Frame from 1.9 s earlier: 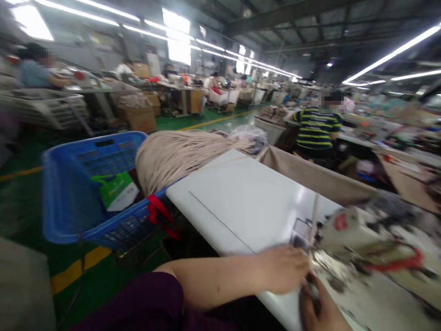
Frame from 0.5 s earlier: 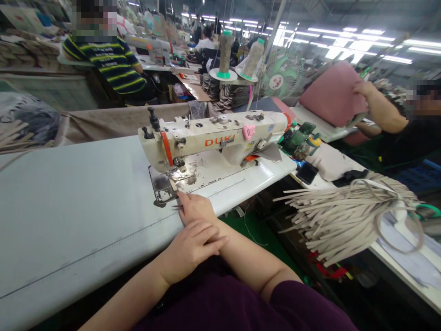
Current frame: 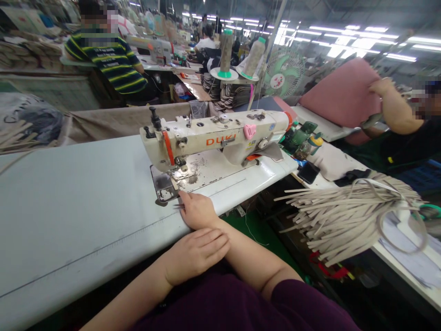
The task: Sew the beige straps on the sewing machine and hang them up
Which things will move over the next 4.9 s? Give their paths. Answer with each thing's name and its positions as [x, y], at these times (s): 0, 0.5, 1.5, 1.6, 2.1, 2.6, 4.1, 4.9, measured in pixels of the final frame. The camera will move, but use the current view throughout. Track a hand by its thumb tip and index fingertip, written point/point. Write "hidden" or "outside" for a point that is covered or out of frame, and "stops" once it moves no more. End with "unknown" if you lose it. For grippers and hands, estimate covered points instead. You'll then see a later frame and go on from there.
beige strap: [175, 184] [176, 185] [172, 178] [172, 178] [170, 178] [159, 158] [140, 159] [147, 175]
small metal thread snips: [180, 206] [180, 207] [208, 186] stops
left hand: [218, 252]/[229, 247] [219, 250]/[228, 245] [165, 195]/[175, 183] [166, 194]/[175, 183] [167, 190]/[174, 179] [165, 172]/[171, 168] [166, 187]/[169, 186] [181, 206]/[182, 192]
right hand: [183, 206]/[181, 194] [184, 206]/[181, 193] [212, 188]/[206, 180] stops

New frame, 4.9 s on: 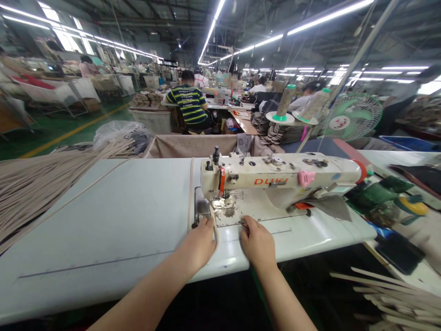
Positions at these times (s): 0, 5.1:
beige strap: [191, 198] [214, 208]
left hand: [212, 239]/[216, 223] [209, 229]/[220, 225]

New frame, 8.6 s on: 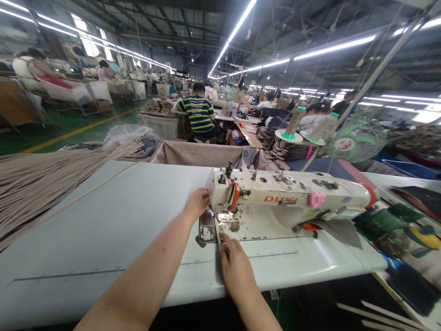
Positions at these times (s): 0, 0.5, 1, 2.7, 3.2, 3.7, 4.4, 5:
beige strap: [209, 179] [194, 181] [175, 192] [35, 217] [36, 215] [37, 212] hidden hidden
beige strap: [218, 233] [217, 229] [216, 229] [214, 219] [214, 219] [214, 219] [215, 229] [218, 253]
small metal thread snips: [225, 248] [216, 241] [196, 243] [221, 253] [221, 253] [221, 253] [220, 258] [233, 250]
left hand: [209, 199]/[212, 199] [197, 198]/[193, 204] [176, 227]/[173, 227] outside unknown
right hand: [224, 246]/[220, 233] [217, 246]/[214, 242] [196, 236]/[191, 246] [223, 249]/[220, 232] unknown

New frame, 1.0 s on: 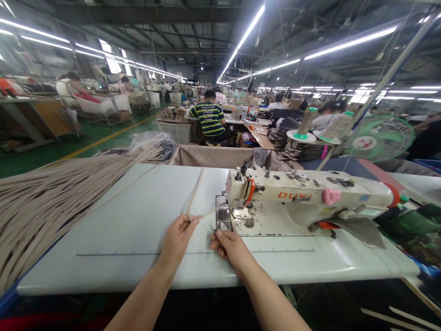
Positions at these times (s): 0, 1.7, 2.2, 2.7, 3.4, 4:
beige strap: [196, 189] [85, 210] [86, 207] [88, 205] hidden hidden
beige strap: [233, 223] [230, 216] [230, 216] [230, 216] [232, 224] [236, 245]
small metal thread snips: [216, 235] [237, 247] [237, 247] [238, 247] [237, 252] [249, 245]
left hand: [198, 220]/[195, 221] outside unknown
right hand: [216, 228]/[211, 238] [239, 243]/[236, 228] unknown

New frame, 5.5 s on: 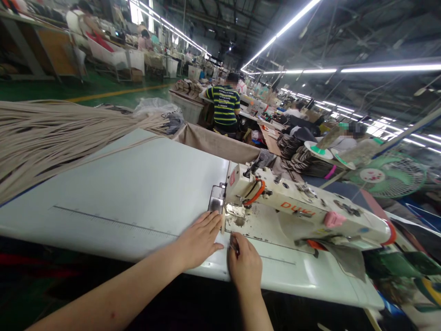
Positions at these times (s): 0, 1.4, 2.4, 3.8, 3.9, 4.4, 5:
beige strap: [223, 221] [223, 205] [214, 172] [201, 199] [199, 201] [222, 238] [220, 244]
small metal thread snips: [234, 245] [233, 246] [233, 246] [235, 246] [236, 247] [271, 288] outside
left hand: [224, 247]/[224, 220] [219, 212]/[224, 208] [219, 205]/[219, 205] unknown
right hand: [236, 245]/[233, 234] [237, 249]/[233, 237] [238, 250]/[234, 238] [239, 253]/[235, 239] [239, 253]/[236, 238] [281, 292]/[266, 287] outside

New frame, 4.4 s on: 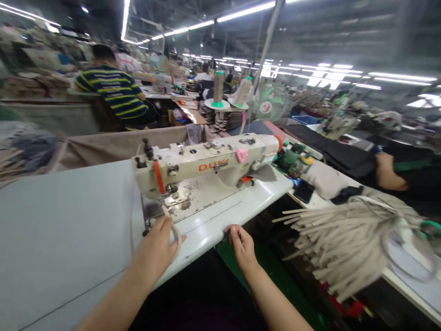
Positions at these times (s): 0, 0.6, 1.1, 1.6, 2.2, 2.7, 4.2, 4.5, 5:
beige strap: [172, 230] [174, 235] [173, 235] [172, 231] [172, 230] [174, 234] [181, 237] [178, 229] [162, 209]
beige strap: hidden hidden [282, 252] [294, 244] [285, 244] [286, 240] [223, 209] [212, 216] [200, 215]
small metal thread snips: [227, 231] [256, 251] [273, 263] [284, 249] [270, 250] [270, 247] [223, 235] [216, 237] [206, 239]
left hand: [181, 232]/[174, 220] [181, 236]/[175, 228] [180, 237]/[174, 229] [175, 234]/[173, 228] [174, 233]/[172, 226] [171, 234]/[173, 227] [172, 228]/[176, 220] [174, 228]/[176, 220] [171, 228]/[175, 222]
right hand: [233, 228]/[226, 233] [288, 246]/[289, 251] [265, 252]/[265, 261] [284, 239]/[279, 243] [269, 241]/[268, 244] [267, 235]/[265, 239] [220, 229]/[223, 229] [210, 230]/[213, 221] [200, 230]/[203, 222]

